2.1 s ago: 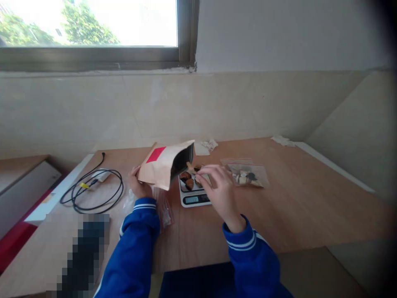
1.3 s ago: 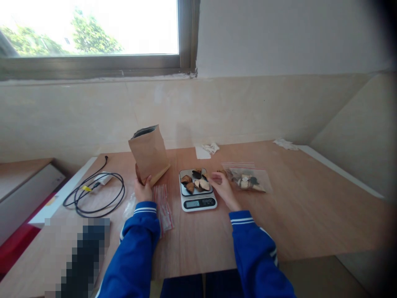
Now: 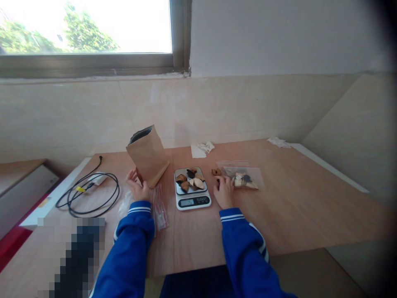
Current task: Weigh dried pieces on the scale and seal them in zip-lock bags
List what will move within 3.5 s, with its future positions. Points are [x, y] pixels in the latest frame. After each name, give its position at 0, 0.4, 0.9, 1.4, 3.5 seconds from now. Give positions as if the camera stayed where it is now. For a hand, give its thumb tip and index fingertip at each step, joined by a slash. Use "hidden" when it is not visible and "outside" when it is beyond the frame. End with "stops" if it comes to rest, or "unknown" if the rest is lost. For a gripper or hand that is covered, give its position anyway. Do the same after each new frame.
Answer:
clear zip-lock bag with red strip: hidden hidden [147, 211] [173, 199] [163, 191]
left hand: [144, 181]/[134, 172] [137, 199]/[140, 194] [149, 214]/[151, 214] [182, 226]/[179, 207] [148, 190]/[153, 189]
right hand: [217, 185]/[215, 178] [217, 184]/[215, 178] [221, 184]/[218, 179] [185, 209]/[180, 208] [198, 180]/[201, 173]

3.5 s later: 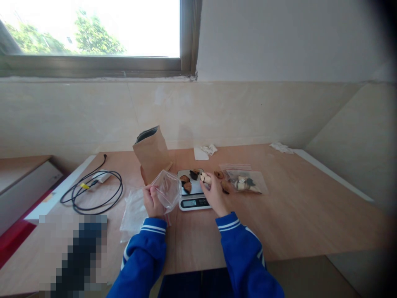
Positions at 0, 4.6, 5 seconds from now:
bunch of mixed dried pieces: [200, 179] [163, 195] [168, 192]
left hand: [152, 189]/[156, 188] [144, 196]/[147, 192] [150, 198]/[154, 194]
right hand: [201, 181]/[204, 174] [170, 203]/[182, 188] [180, 198]/[184, 188]

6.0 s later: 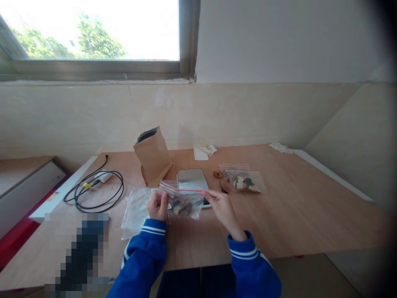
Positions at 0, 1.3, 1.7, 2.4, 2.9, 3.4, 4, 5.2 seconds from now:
clear zip-lock bag with red strip: [183, 202] [195, 205] stops
bunch of mixed dried pieces: [182, 206] [195, 209] stops
left hand: [166, 195]/[165, 200] [176, 198]/[176, 198] stops
right hand: [204, 192]/[198, 191] [218, 196]/[214, 192] [219, 196]/[216, 195] [220, 196]/[217, 195] [219, 196]/[217, 195] [215, 199]/[215, 196] stops

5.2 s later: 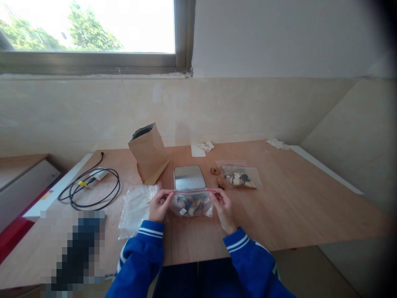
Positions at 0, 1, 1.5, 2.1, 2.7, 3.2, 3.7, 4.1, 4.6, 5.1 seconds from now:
left hand: [173, 194]/[174, 194] [175, 195]/[174, 194] [177, 196]/[175, 196] [176, 197]/[174, 196] [179, 198]/[178, 198] [180, 198]/[177, 200] [177, 196]/[176, 196] [178, 197]/[176, 197] [181, 199]/[180, 198] [181, 200]/[177, 205]
right hand: [211, 194]/[210, 193] [208, 195]/[206, 193] [207, 196]/[205, 195] [207, 196]/[206, 195] [205, 198]/[202, 197] [205, 196]/[203, 197] [206, 196]/[204, 197] [205, 197]/[203, 197] [201, 198]/[200, 197] [202, 199]/[201, 199]

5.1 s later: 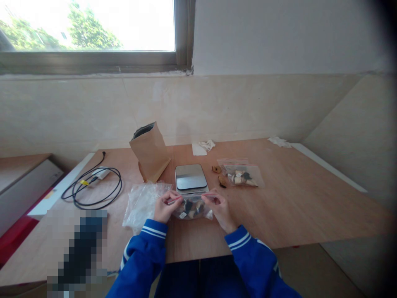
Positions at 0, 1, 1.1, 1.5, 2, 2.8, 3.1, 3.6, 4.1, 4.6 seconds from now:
left hand: [183, 199]/[179, 203] [181, 201]/[179, 201] [182, 201]/[180, 201] [184, 206]/[183, 205] [185, 206]/[183, 203] [188, 207]/[186, 207] [186, 205]/[186, 206] [189, 207]/[188, 204] [189, 206]/[189, 205] [186, 205]/[187, 204]
right hand: [203, 197]/[202, 197] [203, 201]/[201, 200] [203, 202]/[201, 201] [204, 204]/[202, 205] [203, 204]/[202, 204] [201, 204]/[200, 205] [201, 204]/[199, 205] [199, 206]/[198, 205] [199, 204]/[198, 205] [204, 202]/[204, 190]

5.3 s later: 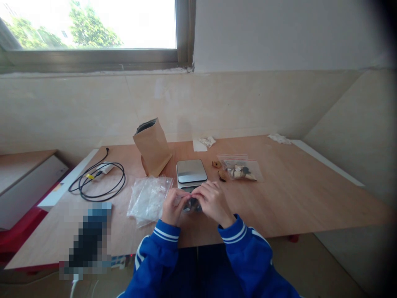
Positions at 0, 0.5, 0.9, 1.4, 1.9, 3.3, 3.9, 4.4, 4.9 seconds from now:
brown paper pouch: [153, 147] [153, 147] [153, 147] [153, 147] [153, 147] [152, 147] [157, 153] [161, 160] [163, 161]
clear zip-lock bag with red strip: [194, 203] [193, 204] [191, 204] [189, 203] [187, 200] [259, 183] stops
bunch of mixed dried pieces: [194, 204] [193, 206] [191, 206] [188, 204] [186, 202] [259, 186] stops
small round brown dried slice: [216, 164] [216, 164] [216, 164] [216, 164] [216, 164] [216, 164] [216, 164] [216, 164] [203, 166]
brown dried slice with dark edge: [222, 175] [222, 175] [222, 175] [222, 175] [222, 175] [222, 175] [213, 173] [187, 171] [187, 171]
left hand: [188, 197]/[188, 196] [189, 199]/[190, 199] [184, 196]/[184, 196] [175, 192]/[181, 193] [166, 185]/[174, 190] [158, 171]/[147, 164] [153, 174]/[148, 168] stops
right hand: [195, 193]/[193, 198] [196, 194]/[193, 201] [193, 197]/[192, 199] [195, 197]/[193, 197] [204, 194]/[202, 191] [224, 180]/[219, 175] [214, 174]/[211, 170] [198, 162]/[195, 159] [199, 168]/[200, 163]

